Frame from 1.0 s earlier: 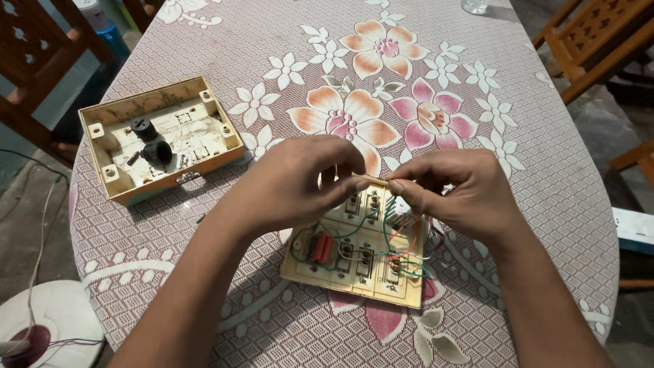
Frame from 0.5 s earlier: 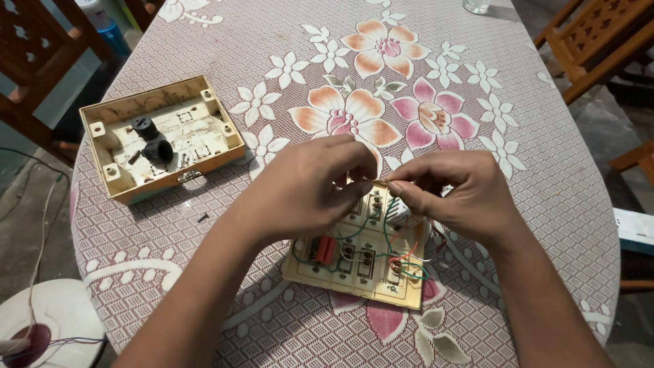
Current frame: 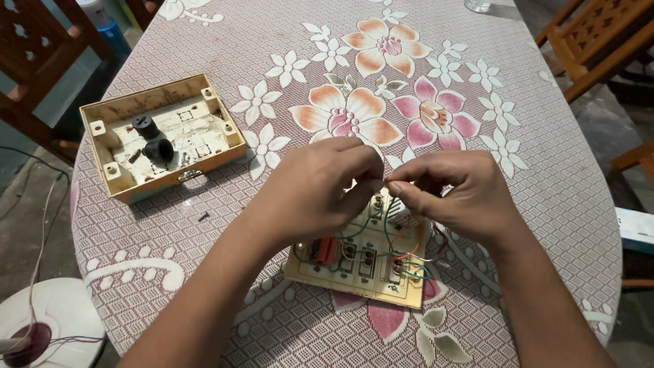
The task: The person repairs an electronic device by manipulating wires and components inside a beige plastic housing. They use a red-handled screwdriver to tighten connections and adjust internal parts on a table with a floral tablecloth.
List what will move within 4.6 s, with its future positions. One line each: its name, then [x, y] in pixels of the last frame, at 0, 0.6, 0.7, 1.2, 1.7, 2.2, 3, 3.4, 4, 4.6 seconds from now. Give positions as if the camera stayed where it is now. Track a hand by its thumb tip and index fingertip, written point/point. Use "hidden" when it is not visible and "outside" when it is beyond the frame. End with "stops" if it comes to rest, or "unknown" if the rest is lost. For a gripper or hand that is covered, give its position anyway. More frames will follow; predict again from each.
left hand: [376, 186]/[369, 179] [382, 175]/[377, 164] [378, 181]/[374, 165] [360, 180]/[362, 170] [363, 181]/[362, 172] [365, 178]/[363, 173] [368, 176]/[355, 175] [369, 163]/[348, 181] [371, 182]/[369, 165] [364, 183]/[356, 177]

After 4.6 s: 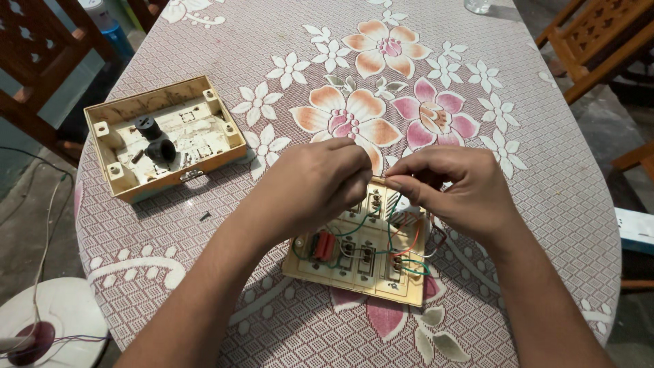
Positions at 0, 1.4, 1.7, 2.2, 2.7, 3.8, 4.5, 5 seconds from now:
left hand: [362, 182]/[355, 176] [366, 186]/[356, 177] [367, 181]/[355, 175] [365, 167]/[356, 199] [361, 177]/[355, 163] [359, 170]/[355, 188] [377, 181]/[373, 172] [374, 193]/[376, 182]

